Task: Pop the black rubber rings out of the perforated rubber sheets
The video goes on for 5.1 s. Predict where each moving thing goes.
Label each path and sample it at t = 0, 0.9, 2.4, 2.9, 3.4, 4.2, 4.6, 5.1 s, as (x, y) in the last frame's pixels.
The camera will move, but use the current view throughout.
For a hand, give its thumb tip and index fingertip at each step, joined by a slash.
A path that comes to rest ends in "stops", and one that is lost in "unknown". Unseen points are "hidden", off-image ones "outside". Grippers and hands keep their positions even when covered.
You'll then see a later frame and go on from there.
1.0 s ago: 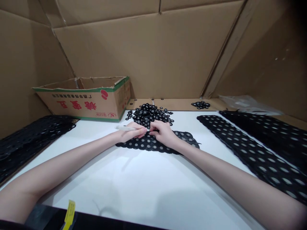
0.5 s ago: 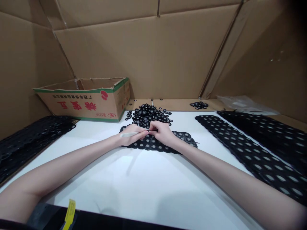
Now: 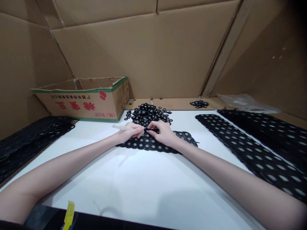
white pen-shaped tool: (127, 128) (127, 129) (120, 142) (122, 141) (124, 144) (120, 145) (119, 147) (119, 153)
left hand: (145, 127)/(137, 138) (146, 129)/(135, 139) (143, 139)/(136, 152) (145, 140)/(134, 149) (146, 144)/(133, 151) (143, 143)/(135, 155) (144, 145)/(134, 157) (143, 150)/(131, 157)
right hand: (150, 131)/(149, 131) (150, 134)/(150, 133) (148, 142)/(148, 133) (148, 142)/(147, 132) (148, 142)/(148, 133) (147, 150)/(142, 128) (147, 150)/(142, 131) (147, 152)/(139, 132)

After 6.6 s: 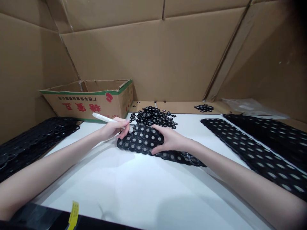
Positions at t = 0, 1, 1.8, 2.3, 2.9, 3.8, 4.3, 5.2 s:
white pen-shaped tool: (110, 121) (121, 132) (122, 134) (120, 135) (117, 144) (120, 142) (118, 138) (119, 143)
left hand: (132, 123)/(125, 137) (138, 129)/(132, 142) (141, 135)/(130, 144) (140, 134)/(130, 144) (136, 139)/(130, 151) (140, 141)/(130, 152) (138, 137)/(130, 149) (139, 142)/(131, 153)
right hand: (152, 154)/(147, 130) (143, 137)/(143, 137) (144, 137)/(142, 137) (143, 137)/(143, 137) (143, 143)/(143, 136) stops

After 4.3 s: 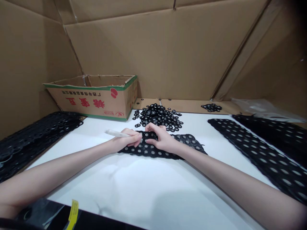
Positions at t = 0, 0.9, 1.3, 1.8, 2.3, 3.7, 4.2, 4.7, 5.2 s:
white pen-shaped tool: (122, 135) (123, 140) (117, 152) (117, 155) (118, 153) (119, 152) (118, 153) (116, 153) (120, 148)
left hand: (143, 135)/(134, 147) (144, 140)/(134, 151) (140, 145)/(134, 153) (142, 151)/(134, 159) (143, 148)/(132, 158) (144, 151)/(131, 161) (142, 149)/(134, 159) (143, 151)/(133, 162) (145, 153)/(131, 162)
right hand: (147, 140)/(147, 134) (147, 140)/(147, 134) (146, 148)/(148, 135) (149, 150)/(146, 136) (150, 150)/(145, 138) (148, 150)/(141, 133) (147, 158)/(141, 136) unknown

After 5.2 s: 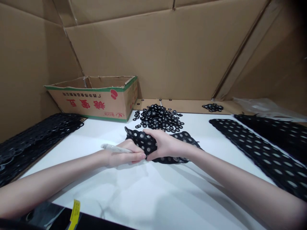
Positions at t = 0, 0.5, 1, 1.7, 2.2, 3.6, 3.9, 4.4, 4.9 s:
white pen-shaped tool: (120, 149) (118, 148) (116, 151) (105, 146) (113, 133) (124, 137) (125, 140) (126, 139) (125, 135)
left hand: (145, 154)/(131, 164) (143, 154)/(130, 164) (143, 156)/(138, 160) (132, 133)/(130, 144) (136, 133)/(129, 129) (144, 135)/(139, 145) (145, 137)/(140, 146) (147, 140)/(136, 145) (146, 137)/(135, 145)
right hand: (147, 160)/(141, 140) (147, 160)/(139, 137) (146, 161)/(143, 139) (139, 152)/(143, 141) (141, 144)/(145, 139) (149, 141)/(153, 140) stops

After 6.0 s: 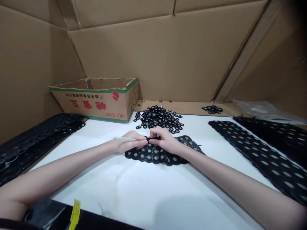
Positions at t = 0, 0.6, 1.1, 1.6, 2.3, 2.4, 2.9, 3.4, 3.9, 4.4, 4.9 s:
left hand: (148, 141)/(137, 149) (147, 136)/(140, 147) (143, 133)/(143, 143) (144, 138)/(141, 150) (147, 141)/(134, 149) (147, 141)/(134, 150) (144, 138)/(135, 150) (146, 141)/(135, 152) (145, 139)/(136, 151) (145, 139)/(138, 151) (147, 143)/(137, 153)

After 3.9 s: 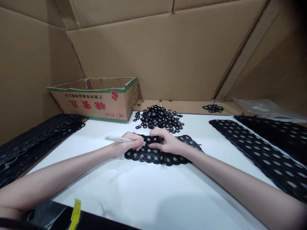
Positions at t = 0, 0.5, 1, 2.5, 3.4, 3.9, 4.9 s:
white pen-shaped tool: (123, 140) (123, 141) (124, 142) (122, 143) (124, 146) (123, 149) (120, 145)
left hand: (145, 139)/(135, 151) (144, 139)/(137, 151) (147, 143)/(136, 153) (146, 146)/(136, 157) (148, 152)/(134, 159) (148, 152)/(134, 161) (144, 144)/(136, 156)
right hand: (148, 145)/(153, 143) (148, 144)/(151, 140) (148, 144)/(152, 141) (149, 154)/(155, 146) (149, 155)/(154, 147) unknown

